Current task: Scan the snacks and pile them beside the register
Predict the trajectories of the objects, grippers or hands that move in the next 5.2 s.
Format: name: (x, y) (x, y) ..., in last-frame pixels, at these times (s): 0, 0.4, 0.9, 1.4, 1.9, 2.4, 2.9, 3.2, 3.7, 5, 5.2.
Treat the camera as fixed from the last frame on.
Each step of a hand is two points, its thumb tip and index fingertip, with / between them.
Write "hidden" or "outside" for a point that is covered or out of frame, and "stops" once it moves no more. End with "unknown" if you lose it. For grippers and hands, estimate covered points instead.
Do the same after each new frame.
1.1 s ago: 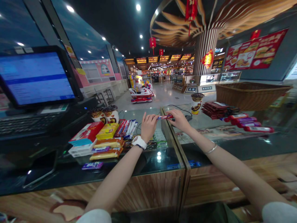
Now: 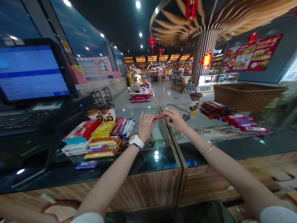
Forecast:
red snack stick packet: (160, 117) (160, 119) (162, 119) (162, 118) (158, 117) (158, 117) (156, 116) (155, 115) stops
gray barcode scanner: (184, 118) (184, 118) (184, 118) (184, 118) (184, 118) (178, 121) (174, 120) (176, 113) (173, 115) stops
left hand: (156, 120)/(157, 117) (158, 121)/(157, 115) (158, 122)/(159, 117) (157, 121)/(159, 116) (154, 120)/(156, 117) (153, 120)/(155, 117) (152, 120)/(154, 117) (151, 119)/(152, 116) (149, 120)/(151, 118) stops
right hand: (166, 120)/(162, 115) (165, 119)/(161, 116) (164, 120)/(162, 117) (166, 118)/(163, 117) (175, 119)/(169, 108) (188, 122)/(177, 117) (181, 122)/(175, 117) (180, 119)/(177, 113) (178, 122)/(176, 119) (177, 123)/(175, 118) (177, 123)/(174, 116)

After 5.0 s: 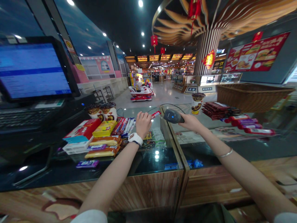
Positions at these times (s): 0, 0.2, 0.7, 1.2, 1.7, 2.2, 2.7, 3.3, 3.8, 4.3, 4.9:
red snack stick packet: (154, 115) (155, 115) (155, 115) (156, 116) (157, 116) (161, 120) (159, 123) (128, 122) (120, 123) (121, 126) (122, 125)
gray barcode scanner: (174, 116) (175, 116) (179, 121) (180, 122) stops
left hand: (149, 120)/(151, 119) (150, 120)/(152, 119) (151, 120)/(152, 118) (151, 121)/(153, 118) (152, 121)/(153, 119) (159, 124)/(160, 122) (157, 126)/(158, 124) (123, 127)/(124, 124) (118, 131)/(121, 128) (120, 134)/(122, 132) (123, 133)/(124, 131)
right hand: (178, 123)/(177, 118) (179, 123)/(176, 116) (185, 123)/(177, 118) (187, 124)/(179, 119) (186, 119)/(176, 114) (168, 125)/(161, 119) (164, 123)/(158, 122) (135, 121)/(130, 119) (126, 124)/(120, 122) (126, 126)/(121, 125) (127, 126)/(124, 123)

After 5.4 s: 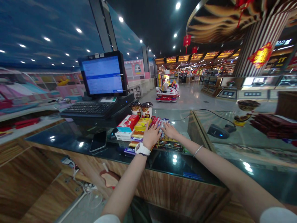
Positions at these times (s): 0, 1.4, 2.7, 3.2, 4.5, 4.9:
bunch of red and purple candy packs: outside outside outside outside (284, 139) (278, 141)
left hand: (162, 132)/(161, 127) (210, 148)/(211, 137) outside outside (269, 149)/(269, 129) (271, 150)/(278, 143)
right hand: (161, 128)/(163, 123) (217, 144)/(211, 129) outside outside (281, 135)/(278, 127) (281, 153)/(276, 140)

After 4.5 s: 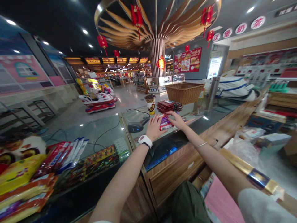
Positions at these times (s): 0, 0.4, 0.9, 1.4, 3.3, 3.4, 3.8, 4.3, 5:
gray barcode scanner: (137, 126) (137, 126) (137, 126) (137, 126) (137, 126) (137, 127) (138, 129) (126, 127) (122, 132)
red candy pack with white label: (167, 127) (168, 126) (168, 126) (156, 124) (109, 131) (109, 131) (110, 133) (102, 132) (98, 133)
left hand: (166, 129)/(163, 117) (167, 130)/(169, 124) (165, 130)/(168, 125) (151, 128)/(154, 122) (109, 135)/(109, 131) (109, 136)/(108, 131) (110, 137)/(110, 132) (104, 136)/(102, 132) (101, 138)/(101, 137)
right hand: (168, 118)/(166, 113) (172, 128)/(168, 122) (172, 127)/(169, 124) (162, 123)/(158, 119) (148, 119)/(139, 113) unknown

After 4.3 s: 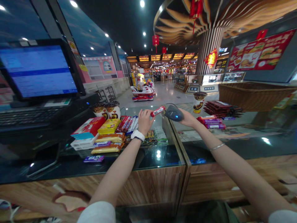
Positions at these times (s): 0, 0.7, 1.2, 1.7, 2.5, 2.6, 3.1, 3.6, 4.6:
gray barcode scanner: (174, 113) (171, 117) (171, 116) (173, 116) (178, 120) stops
red candy pack with white label: (158, 111) (155, 111) (155, 111) (157, 112) (162, 114) (162, 114) (165, 116) (153, 126) (106, 136)
left hand: (154, 116)/(154, 113) (152, 117)/(152, 116) (152, 117)/(152, 117) (153, 117)/(154, 116) (157, 118)/(158, 115) (158, 118)/(158, 115) (162, 120)/(162, 116) (149, 129)/(149, 126) (99, 140)/(104, 133)
right hand: (175, 119)/(171, 113) (172, 123)/(171, 120) (172, 123)/(171, 119) (175, 122)/(173, 116) (184, 121)/(176, 117) (184, 118)/(176, 113) (172, 117)/(167, 113) (160, 126)/(155, 124) (116, 137)/(112, 135)

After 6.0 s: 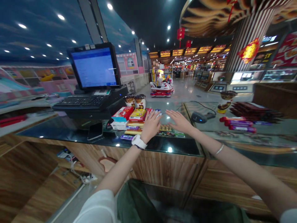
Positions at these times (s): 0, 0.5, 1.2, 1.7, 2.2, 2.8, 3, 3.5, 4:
purple candy pack: hidden hidden hidden (235, 118) (236, 118) (238, 104) (224, 103) (196, 104) (188, 107)
left hand: (160, 122)/(164, 117) (197, 123)/(202, 119) (233, 124)/(238, 117) (224, 123)/(230, 115) (226, 126)/(229, 116) (227, 121)/(230, 107) (211, 118)/(219, 104) (186, 108)/(190, 104) (180, 109)/(183, 106)
right hand: (169, 123)/(164, 113) (208, 126)/(203, 115) (243, 126)/(241, 115) (242, 125)/(243, 114) (240, 128)/(242, 114) (252, 107)/(249, 98) (235, 106)/(233, 98) (202, 106)/(199, 102) (194, 108)/(192, 105)

